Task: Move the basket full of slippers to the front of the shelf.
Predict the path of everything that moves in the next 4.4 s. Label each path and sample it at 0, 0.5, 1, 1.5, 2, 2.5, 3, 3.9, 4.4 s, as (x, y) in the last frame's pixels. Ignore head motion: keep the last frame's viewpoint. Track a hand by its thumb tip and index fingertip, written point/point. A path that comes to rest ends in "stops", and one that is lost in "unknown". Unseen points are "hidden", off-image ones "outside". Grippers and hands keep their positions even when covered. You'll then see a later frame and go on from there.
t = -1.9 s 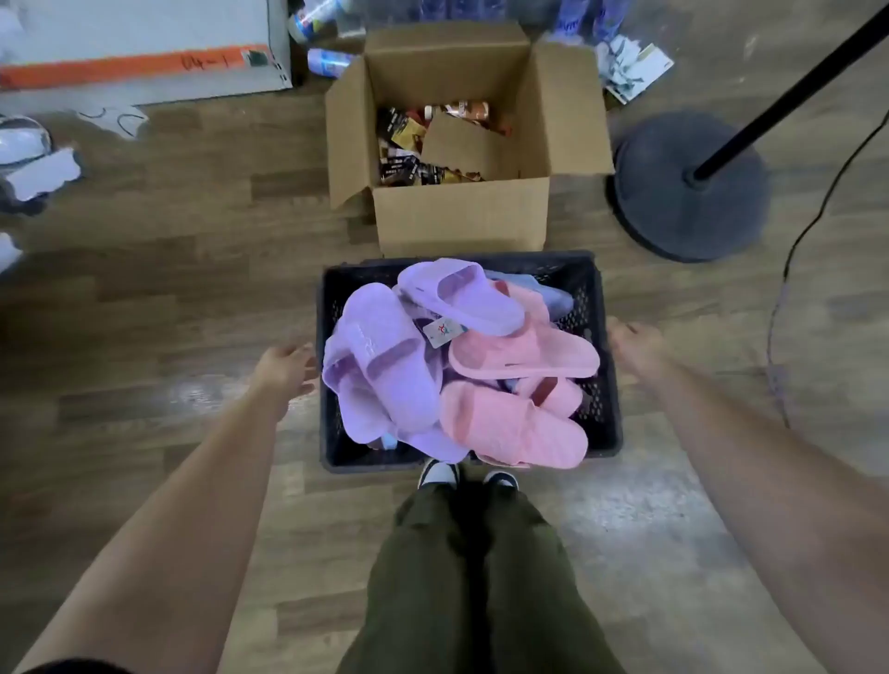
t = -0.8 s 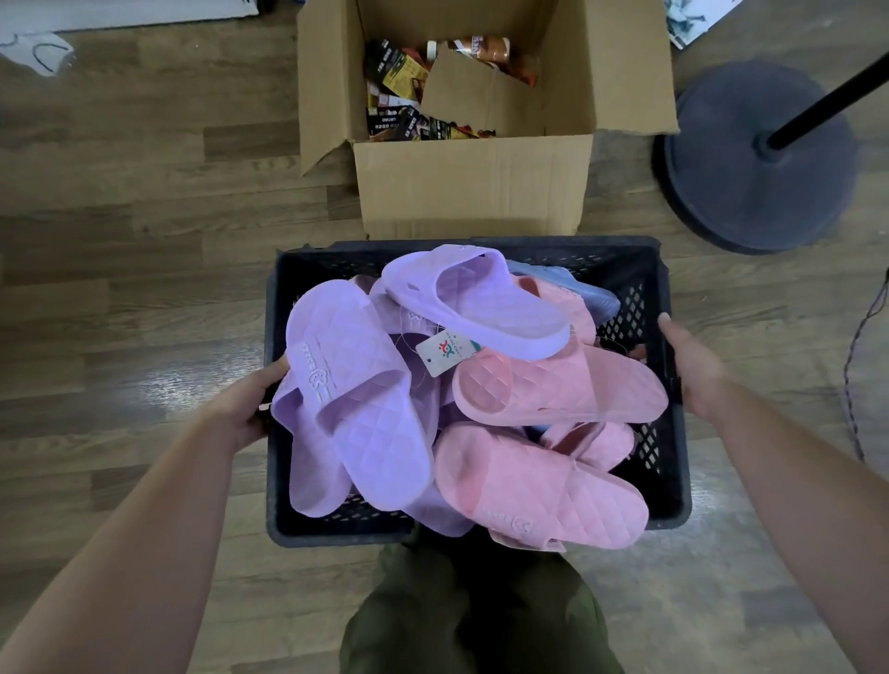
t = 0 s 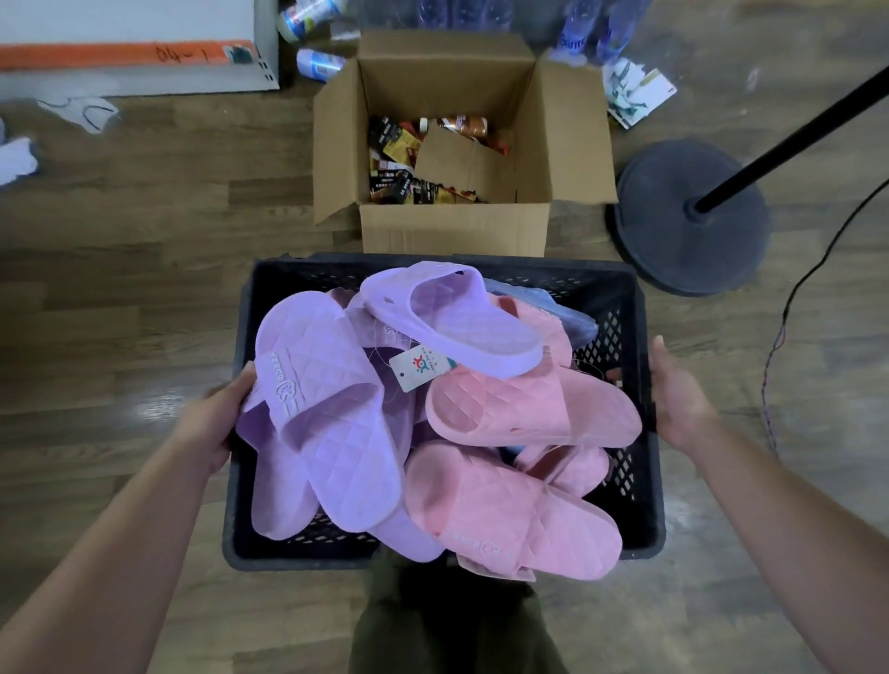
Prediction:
black plastic basket: (444, 413) (456, 482) hidden hidden hidden hidden hidden hidden hidden
left hand: (260, 366)/(269, 383) outside unknown
right hand: (650, 337)/(611, 373) outside/(784, 300) unknown

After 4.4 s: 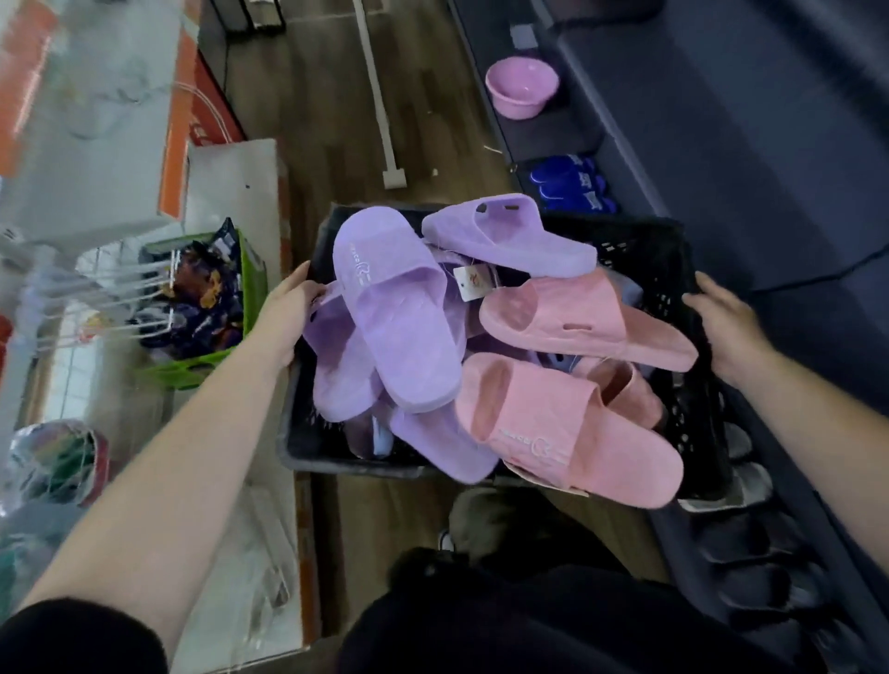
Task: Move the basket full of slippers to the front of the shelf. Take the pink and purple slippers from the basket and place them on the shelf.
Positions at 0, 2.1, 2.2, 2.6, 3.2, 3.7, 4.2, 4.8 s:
black plastic basket: (506, 350) (490, 207) (491, 215) (491, 244) (496, 222) stops
pair of purple quilted slippers: (453, 274) (453, 274) (453, 274) (453, 274) (453, 274) (453, 274) (500, 181) (499, 179)
left hand: (319, 288)/(313, 263) (482, 142)/(490, 143) (483, 153)/(490, 153) unknown
right hand: (680, 300)/(682, 274) (536, 250)/(552, 254) (536, 257)/(552, 261) (531, 276)/(548, 274) (541, 233)/(545, 236) (516, 182)/(514, 178) (511, 185)/(509, 181) (505, 174)/(507, 182)

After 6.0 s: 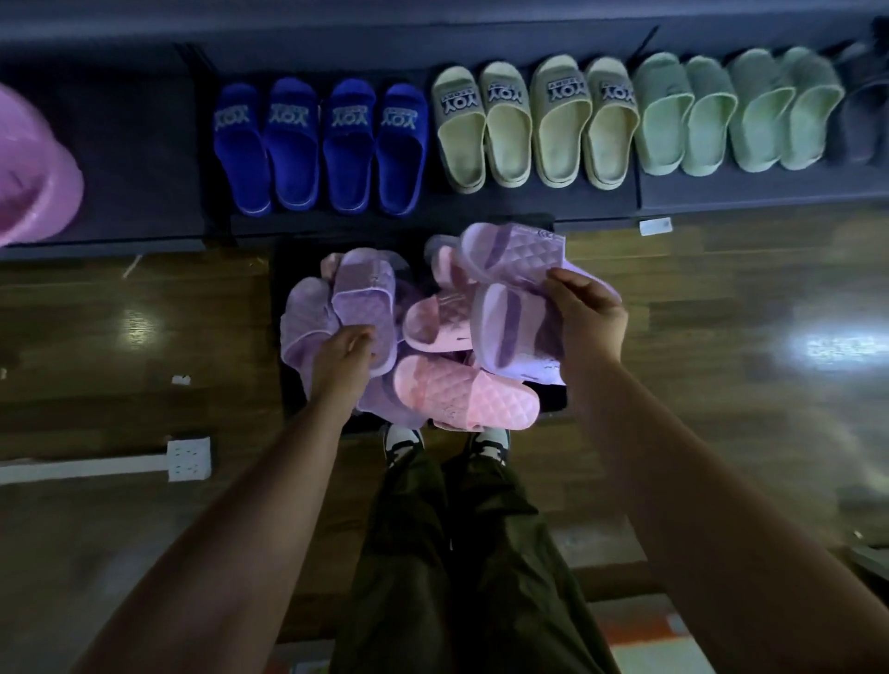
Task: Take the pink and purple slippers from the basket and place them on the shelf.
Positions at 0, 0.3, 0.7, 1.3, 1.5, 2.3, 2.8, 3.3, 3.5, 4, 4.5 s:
pair of pink quilted slippers: (463, 360) (463, 360) (484, 359) (483, 320) (470, 300) (463, 266) hidden hidden hidden hidden hidden
pair of purple quilted slippers: (539, 303) (597, 334) (608, 368) (628, 356) (624, 334) (763, 182) hidden hidden hidden hidden hidden
left hand: (373, 333)/(382, 328) (457, 370)/(476, 357) (472, 364)/(479, 356) (485, 334)/(477, 321) (480, 294)/(466, 287) (457, 193)/(479, 176) unknown
right hand: (545, 285)/(549, 277) (607, 322)/(614, 317) (629, 356)/(629, 353) (654, 345)/(662, 341) (658, 320)/(669, 315) outside unknown

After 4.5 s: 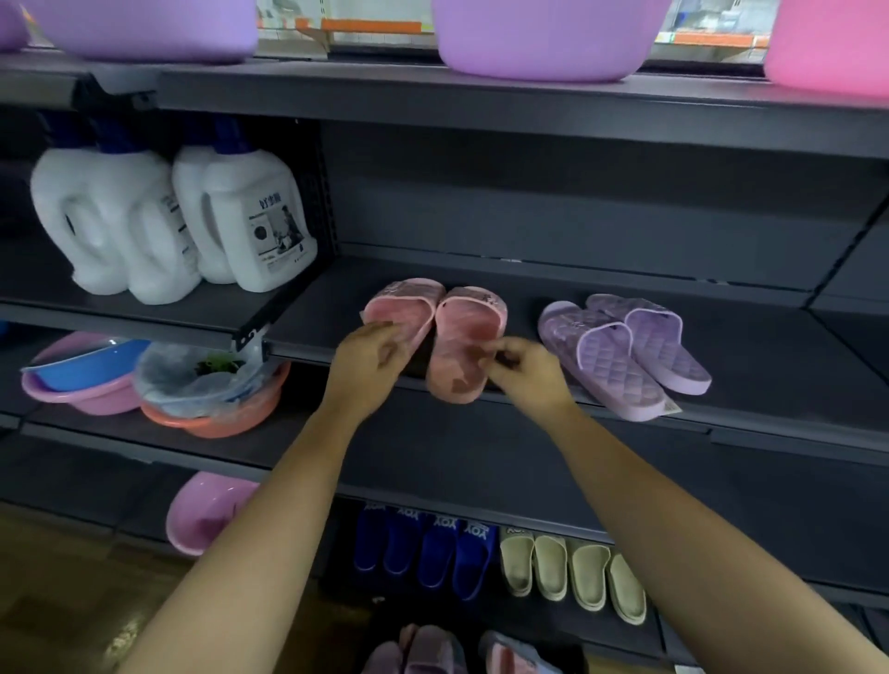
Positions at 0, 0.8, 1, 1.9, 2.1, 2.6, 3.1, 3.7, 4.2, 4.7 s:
pair of pink quilted slippers: (433, 333) (372, 300) (369, 298) (371, 297) (371, 297) (371, 297) (371, 297) (371, 297) (371, 297) hidden
pair of purple quilted slippers: (624, 353) (624, 353) (624, 353) (614, 350) (622, 349) (573, 330) (542, 320) (506, 310) (511, 322) hidden
left hand: (414, 347)/(405, 331) (339, 333)/(341, 297) (337, 328)/(341, 296) (588, 399)/(580, 384) (652, 407)/(594, 371) (559, 377)/(515, 332) (519, 363)/(479, 322) (475, 350)/(447, 307) (461, 412)/(453, 383) (395, 632)/(396, 625)
right hand: (481, 366)/(479, 354) (379, 346)/(396, 322) (374, 342)/(391, 317) (669, 372)/(658, 368) (668, 381)/(668, 364) (589, 367)/(598, 359) (559, 361)/(572, 350) (526, 357)/(541, 347) (596, 416)/(590, 411) (537, 648)/(533, 657)

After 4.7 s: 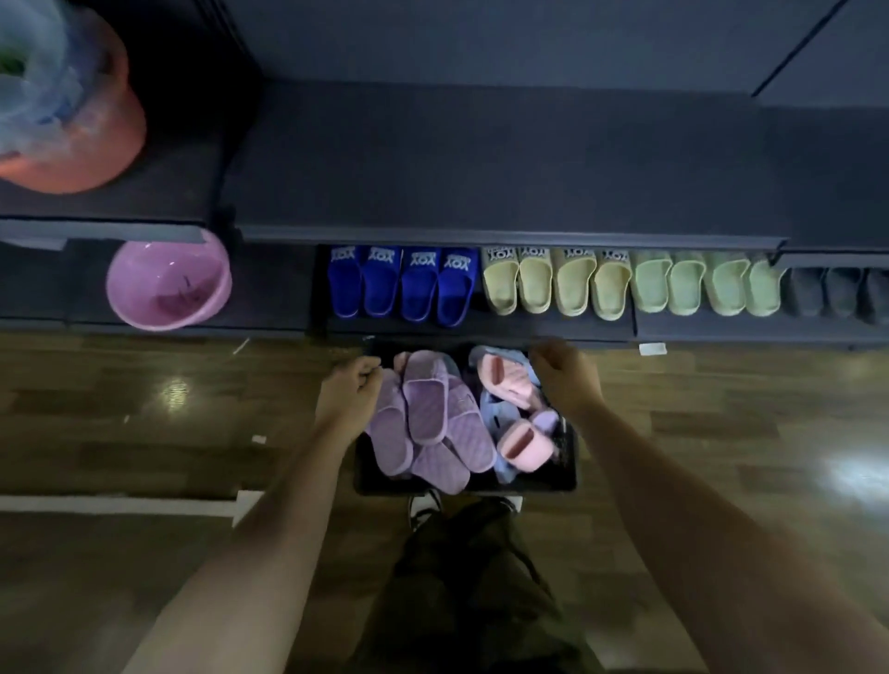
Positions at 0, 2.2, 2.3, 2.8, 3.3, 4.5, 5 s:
pair of purple quilted slippers: (408, 410) (415, 394) (413, 393) (383, 407) (358, 420) (350, 412) (388, 315)
pair of purple quilted slippers: (456, 445) (456, 445) (456, 445) (456, 445) (456, 445) (475, 419) (589, 338)
left hand: (377, 368)/(379, 361) (408, 379)/(405, 375) (403, 377)/(395, 372) (377, 412)/(364, 393) (356, 419)/(341, 404) (345, 405)/(330, 390) (415, 287)/(367, 252)
right hand: (535, 358)/(531, 365) (546, 437)/(554, 440) (547, 436)/(555, 438) (522, 433)/(523, 428) (486, 442)/(488, 432) (474, 411)/(473, 410) (644, 317)/(638, 308)

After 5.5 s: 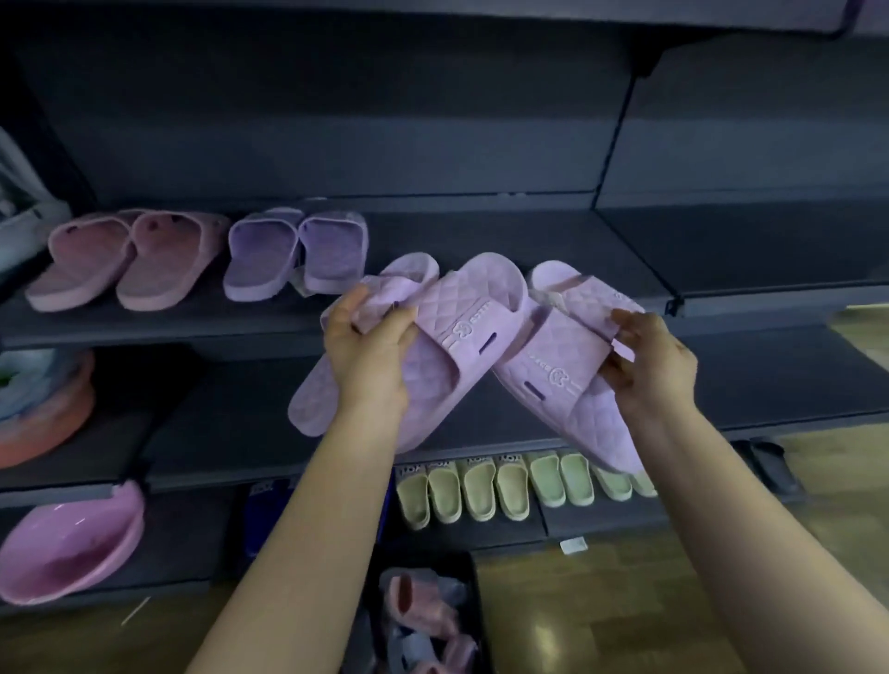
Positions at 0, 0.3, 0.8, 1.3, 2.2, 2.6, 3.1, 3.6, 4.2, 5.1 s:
pair of purple quilted slippers: (410, 350) (479, 279) (473, 259) (487, 251) (446, 247) (440, 247) stops
pair of purple quilted slippers: (583, 364) (655, 278) (646, 249) (645, 251) (645, 251) (645, 251) (641, 248) (631, 247) (584, 239) (594, 253)
left hand: (412, 311)/(377, 289) (500, 234)/(477, 227) (498, 198)/(478, 205) (477, 228)/(478, 210) (441, 290)/(419, 264) (439, 287)/(412, 267) (630, 266)/(610, 256) (674, 289)/(617, 266) (578, 283)/(538, 248) (514, 403)/(508, 388)
right hand: (626, 321)/(610, 318) (701, 225)/(688, 221) (654, 202)/(647, 198) (569, 237)/(564, 230) (469, 290)/(469, 269) (463, 285)/(460, 264) (696, 230)/(680, 232) (664, 266)/(669, 253) (596, 267)/(601, 265) (601, 387)/(590, 375)

